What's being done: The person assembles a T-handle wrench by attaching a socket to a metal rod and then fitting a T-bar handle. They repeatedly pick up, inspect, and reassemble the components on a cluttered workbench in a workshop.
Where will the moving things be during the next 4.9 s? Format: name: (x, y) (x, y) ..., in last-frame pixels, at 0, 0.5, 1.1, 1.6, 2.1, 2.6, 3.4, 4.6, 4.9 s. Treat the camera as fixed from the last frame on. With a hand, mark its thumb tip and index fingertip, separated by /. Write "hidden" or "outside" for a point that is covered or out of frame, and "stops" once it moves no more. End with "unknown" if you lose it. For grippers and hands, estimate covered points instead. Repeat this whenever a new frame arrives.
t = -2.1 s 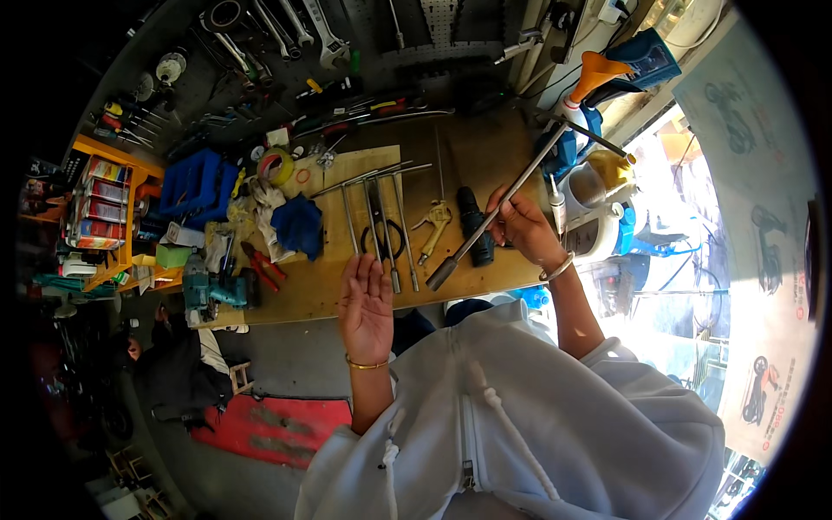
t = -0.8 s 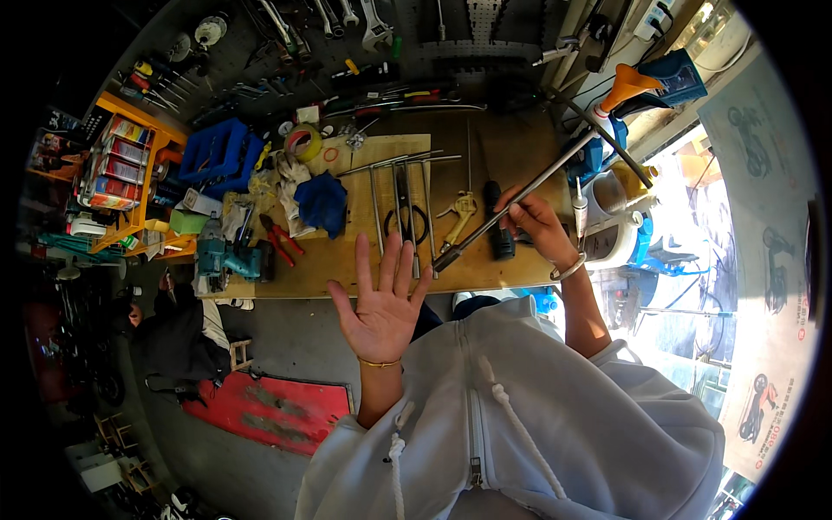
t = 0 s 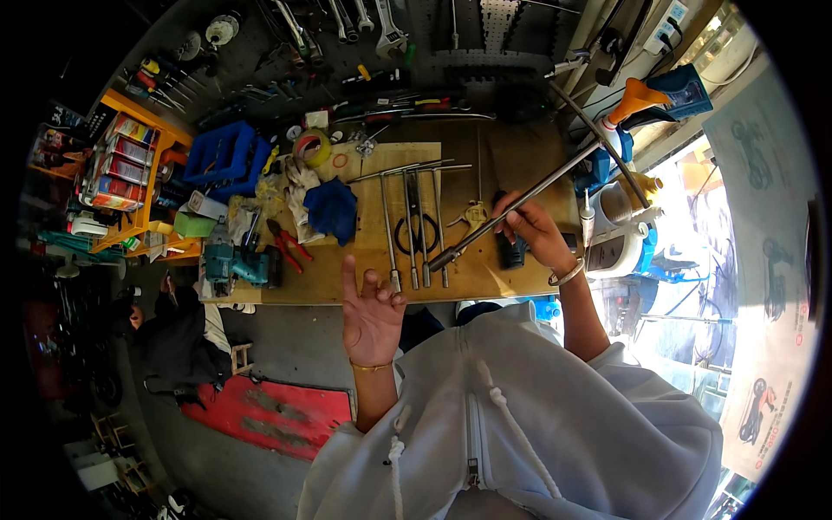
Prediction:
T-handle socket wrench with dark socket: (525, 198) (528, 182) (541, 169) (537, 121) (509, 77) (479, 85) (475, 82) outside outside
left hand: (339, 307)/(344, 257) (352, 293)/(351, 279) (349, 264)/(361, 271) (360, 264)/(366, 262) (359, 267)/(370, 265) (391, 262)/(396, 261) (388, 263)/(394, 262) (364, 273)/(370, 273) (357, 277)/(363, 277)
right hand: (507, 214)/(498, 217) (513, 197)/(505, 200) (518, 188)/(517, 191) (512, 152)/(519, 159) (500, 110)/(510, 113) (477, 125)/(498, 131) (468, 120)/(474, 130) (458, 19)/(471, 28) (453, 19)/(466, 28)

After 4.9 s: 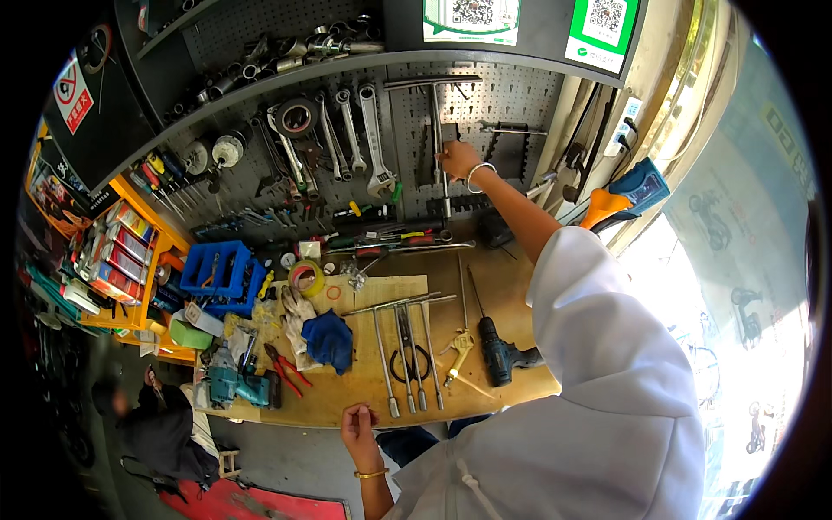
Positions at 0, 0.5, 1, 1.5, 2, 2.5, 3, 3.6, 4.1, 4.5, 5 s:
left hand: (362, 407)/(367, 407) (356, 413)/(360, 411) (354, 416)/(359, 416) (353, 415)/(359, 416) (348, 416)/(354, 417) (342, 420)/(347, 418) (340, 417)/(346, 416) (358, 408)/(361, 407) (385, 394)/(377, 387) (383, 371)/(374, 368) (376, 369)/(370, 369)
right hand: (435, 156)/(446, 165) (431, 152)/(440, 163) (432, 153)/(441, 162) (433, 151)/(441, 156) (433, 150)/(445, 155) (430, 147)/(440, 150) (432, 148)/(442, 147) (440, 288)/(440, 286) (452, 357)/(464, 365) (476, 356)/(482, 367) (480, 356)/(483, 368)

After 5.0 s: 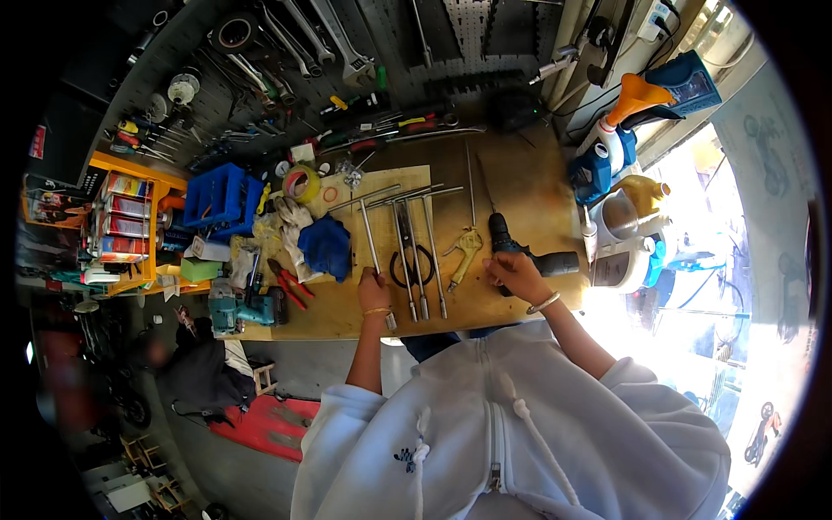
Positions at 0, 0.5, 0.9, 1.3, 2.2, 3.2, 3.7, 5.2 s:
T-handle socket wrench with large silver socket: (373, 255) (413, 229) (472, 246) (499, 247) (539, 229) (469, 232) (465, 235) (496, 256)
left hand: (381, 272)/(375, 273) (419, 269)/(412, 267) (452, 283)/(447, 274) (459, 284)/(450, 266) (379, 310)/(384, 311) (373, 309)/(377, 308) (363, 305)/(373, 307) (389, 323)/(396, 326)
right hand: (485, 263)/(490, 276) (443, 269)/(448, 251) (450, 268)/(459, 260) (476, 252)/(484, 246) (543, 192)/(532, 214) (473, 206)/(470, 227) (483, 186)/(471, 210) (503, 206)/(496, 223)

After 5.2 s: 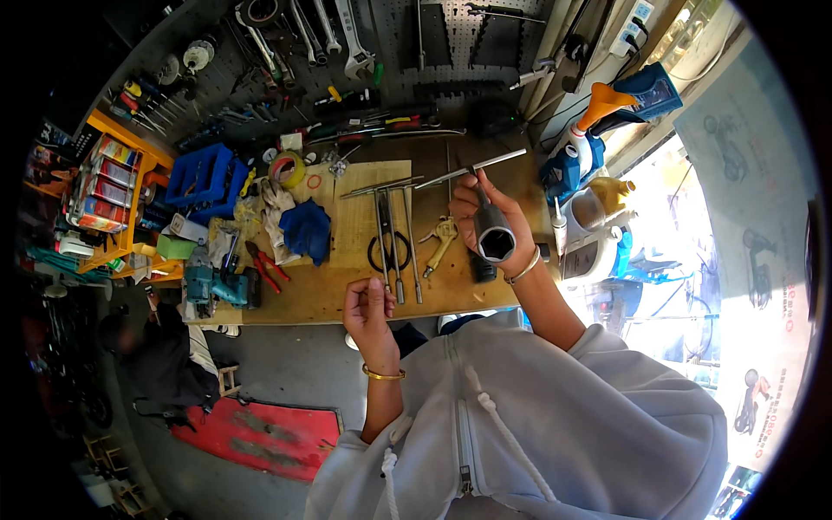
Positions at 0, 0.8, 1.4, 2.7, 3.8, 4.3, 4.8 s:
T-handle socket wrench with large silver socket: (482, 203) (452, 201) (438, 218) (431, 278) (335, 456) (390, 475) (469, 496)
left hand: (374, 280)/(380, 285) (351, 284)/(357, 291) (364, 294)/(368, 295) (472, 345)/(434, 276) (331, 492)/(333, 492) (379, 501)/(377, 503) (470, 517)/(464, 519)
right hand: (486, 173)/(479, 186) (463, 174)/(452, 185) (468, 186)/(450, 204) (413, 286)/(415, 264) (333, 437)/(340, 422) (393, 469)/(389, 445) (474, 484)/(467, 472)

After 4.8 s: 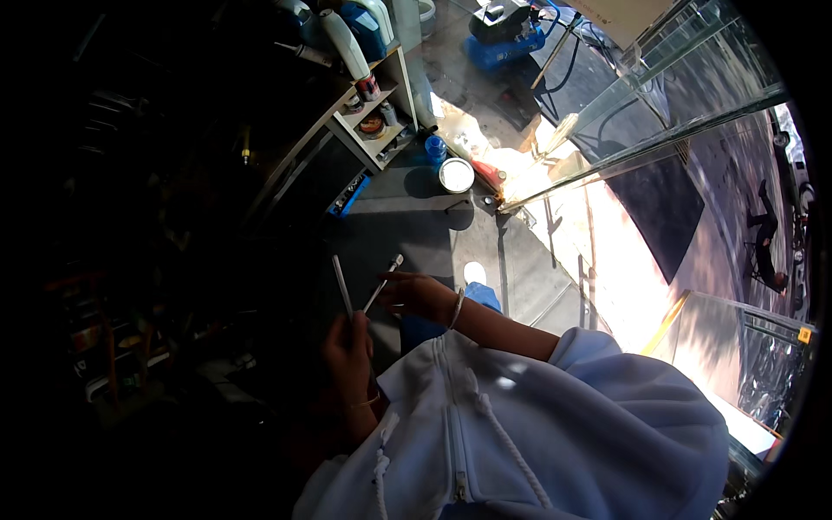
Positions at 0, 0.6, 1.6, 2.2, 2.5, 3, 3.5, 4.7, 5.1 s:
T-handle socket wrench with large silver socket: (373, 298) (382, 320) (321, 353) (266, 351) (237, 349) (195, 302) (136, 223) (143, 157) (160, 147)
left hand: (357, 311)/(365, 323) (367, 345)/(376, 351) (307, 361)/(305, 349) (250, 361)/(252, 352) (231, 353)/(232, 341) (181, 327)/(175, 312) (121, 247)/(125, 231) (112, 182)/(127, 161) (127, 167)/(146, 149)
right hand: (390, 289)/(376, 281) (395, 296)/(382, 300) (372, 318)/(358, 300) (328, 306)/(319, 296) (314, 296)/(306, 288) (272, 241)/(260, 223) (199, 142)/(196, 151) (177, 153)/(171, 142) (187, 179)/(181, 162)

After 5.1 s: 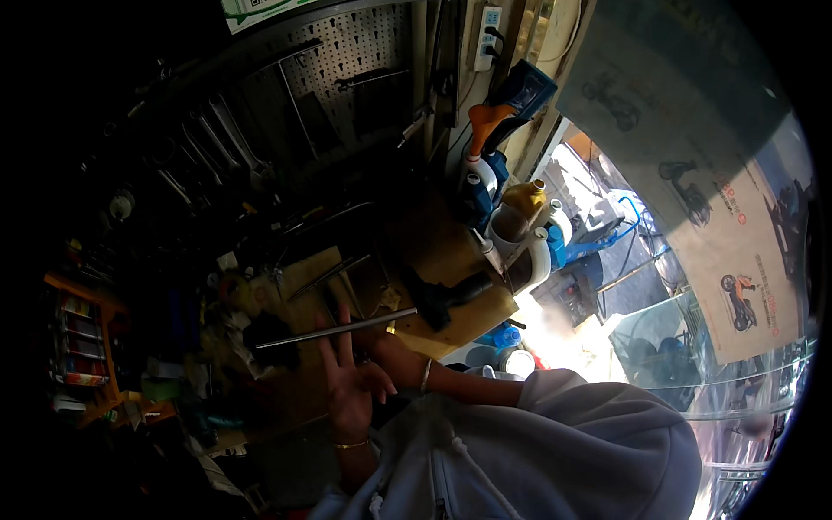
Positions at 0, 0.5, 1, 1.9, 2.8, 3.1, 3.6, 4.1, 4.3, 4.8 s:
T-handle socket wrench with large silver socket: (339, 325) (385, 305) (431, 264) (410, 261) (371, 247) (385, 256) (391, 259) (410, 265) (416, 262) (428, 272)
left hand: (338, 387)/(318, 317) (407, 358)/(362, 304) (347, 353)/(356, 363) (328, 345)/(330, 344) (300, 356)/(298, 349) (319, 350)/(316, 343) (340, 348)/(335, 341) (347, 348)/(342, 341) (351, 344)/(346, 337) (353, 337)/(348, 332)
right hand: (359, 375)/(347, 342) (384, 347)/(376, 330) (409, 285)/(411, 292) (394, 273)/(402, 282) (373, 231)/(368, 238) (379, 231)/(377, 245) (389, 235)/(387, 248) (396, 239)/(401, 251) (404, 237)/(407, 252) (412, 243)/(418, 261)

